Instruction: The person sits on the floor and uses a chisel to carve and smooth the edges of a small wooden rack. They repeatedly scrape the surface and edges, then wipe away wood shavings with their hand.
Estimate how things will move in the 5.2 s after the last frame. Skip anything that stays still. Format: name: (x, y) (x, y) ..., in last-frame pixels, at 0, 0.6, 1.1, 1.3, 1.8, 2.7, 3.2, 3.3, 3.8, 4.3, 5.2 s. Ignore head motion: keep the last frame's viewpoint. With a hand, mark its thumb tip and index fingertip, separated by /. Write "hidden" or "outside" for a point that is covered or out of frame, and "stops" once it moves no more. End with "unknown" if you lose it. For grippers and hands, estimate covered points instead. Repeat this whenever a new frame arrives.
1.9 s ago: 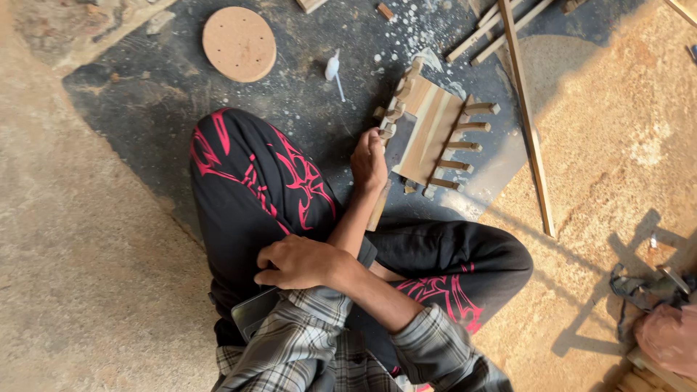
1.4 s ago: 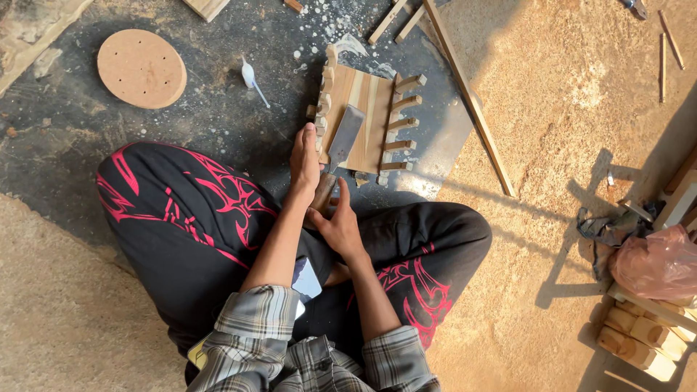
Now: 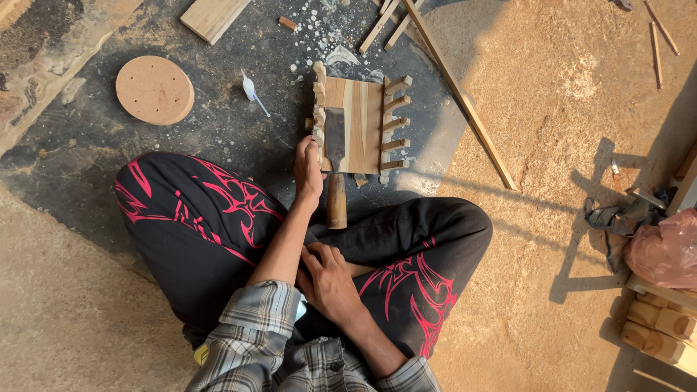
wide chisel with wooden handle: (335, 168) (335, 168) (345, 167) (342, 151) (340, 125) (347, 221) (345, 194) (344, 185) (340, 116) (352, 215) (350, 192)
right hand: (298, 271)/(301, 249) (318, 262)/(322, 252) (340, 207)/(360, 177) (336, 186)/(358, 160) (336, 155)/(357, 134) (346, 263)/(363, 234) (345, 231)/(360, 205) (343, 223)/(358, 199) (340, 147)/(356, 128) (355, 257)/(368, 230) (349, 231)/(364, 205)

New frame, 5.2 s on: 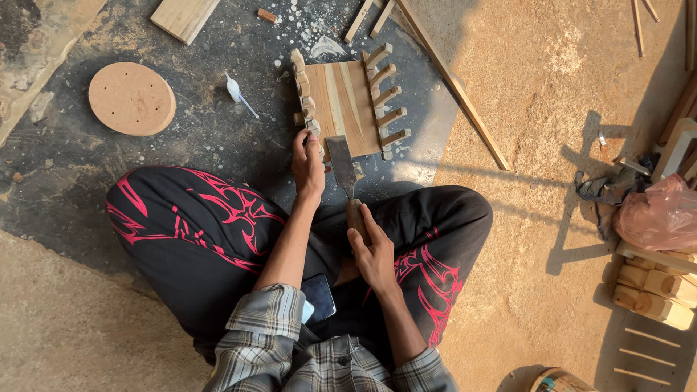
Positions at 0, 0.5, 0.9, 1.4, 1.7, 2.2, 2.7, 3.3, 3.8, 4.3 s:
left hand: (313, 137)/(310, 129) (309, 135)/(311, 128) (309, 136)/(309, 129) (308, 137)/(311, 130) (307, 137)/(309, 130) (336, 147)/(303, 131) (327, 155)/(318, 144) stops

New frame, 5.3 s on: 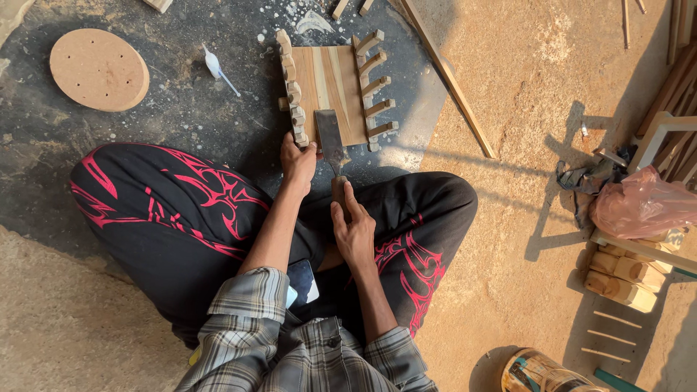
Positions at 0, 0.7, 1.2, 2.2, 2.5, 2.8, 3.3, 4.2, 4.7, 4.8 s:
wide chisel with wooden handle: (337, 164) (337, 171) (337, 169) (337, 174) (336, 173) (335, 172) (339, 178) (336, 171) (337, 179) (334, 171)
small wooden rack with slatted sides: (329, 96) (331, 100) (329, 99) (332, 103) (330, 102) (331, 101) (333, 109) stops

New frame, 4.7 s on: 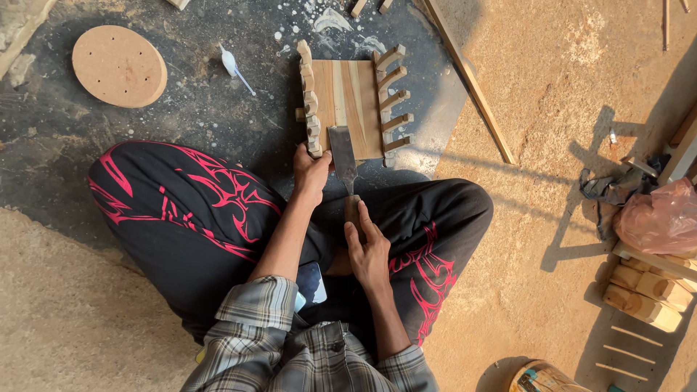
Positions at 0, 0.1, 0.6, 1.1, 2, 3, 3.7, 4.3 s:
wide chisel with wooden handle: (348, 182) (346, 173) (346, 155) (369, 202) (355, 175) (342, 172) (333, 137) (331, 132)
right hand: (347, 220)/(361, 195) (346, 214)/(360, 190) (346, 192)/(360, 170) (370, 244)/(382, 220) (351, 213)/(367, 189) (345, 212)/(356, 186) (332, 171)/(346, 150) (332, 166)/(344, 145)

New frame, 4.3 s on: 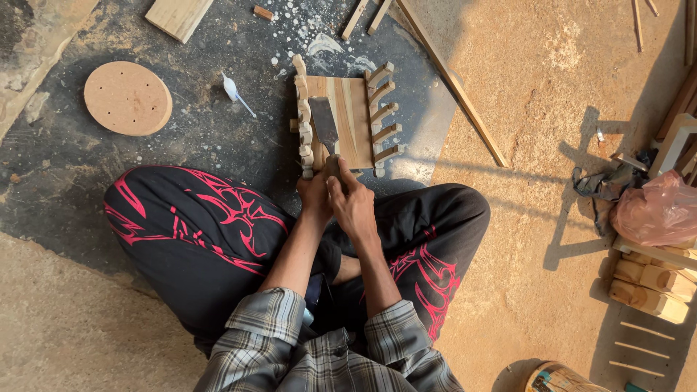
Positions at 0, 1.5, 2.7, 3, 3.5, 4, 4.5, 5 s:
wide chisel with wooden handle: (330, 147) (349, 161) (360, 157) (355, 130) (361, 136) (360, 149) (357, 135) (355, 128)
left hand: (330, 160)/(329, 158) (320, 158)/(315, 151) stops
right hand: (332, 179)/(343, 158) (350, 197)/(360, 174) (362, 189)/(373, 171) (355, 158)/(367, 142) (360, 164)/(371, 149) (363, 179)/(373, 163) (359, 166)/(369, 149) (356, 159)/(367, 142)

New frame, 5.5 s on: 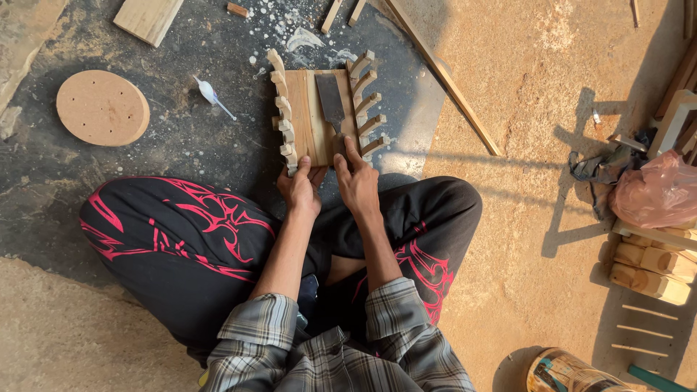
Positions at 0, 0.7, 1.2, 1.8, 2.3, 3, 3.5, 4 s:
wide chisel with wooden handle: (337, 125) (354, 161) (347, 120) (353, 149) (355, 160) (357, 167) (362, 195) (362, 195)
right hand: (339, 158)/(350, 140) (357, 191)/(367, 172) (347, 152)/(359, 136) (357, 183)/(368, 163) (360, 197)/(370, 176) (359, 199)/(371, 177) (366, 227)/(376, 203) (366, 226)/(376, 201)

